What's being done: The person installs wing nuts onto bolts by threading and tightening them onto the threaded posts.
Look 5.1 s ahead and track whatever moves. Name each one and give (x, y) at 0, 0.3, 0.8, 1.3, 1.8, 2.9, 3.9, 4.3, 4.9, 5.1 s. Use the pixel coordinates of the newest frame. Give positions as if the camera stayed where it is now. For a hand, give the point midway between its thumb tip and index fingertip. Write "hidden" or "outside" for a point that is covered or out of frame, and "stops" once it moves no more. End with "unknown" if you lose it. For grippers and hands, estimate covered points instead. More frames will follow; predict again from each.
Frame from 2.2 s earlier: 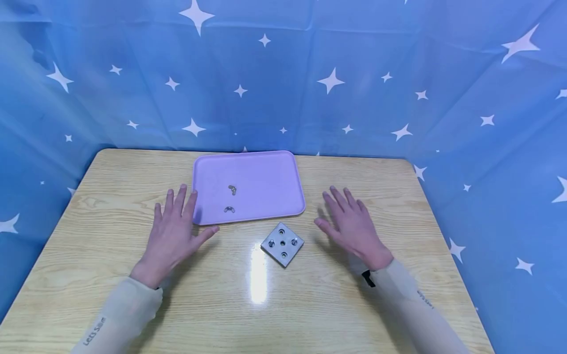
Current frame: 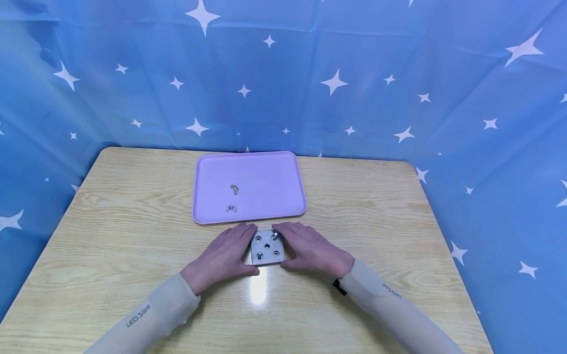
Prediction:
metal wing nut: (235, 189) (235, 189) (235, 189) (234, 187) (234, 186) (280, 198) (280, 233) stops
right hand: (284, 245) (286, 230) (258, 189) (240, 188) (240, 187) (286, 199) (284, 233) stops

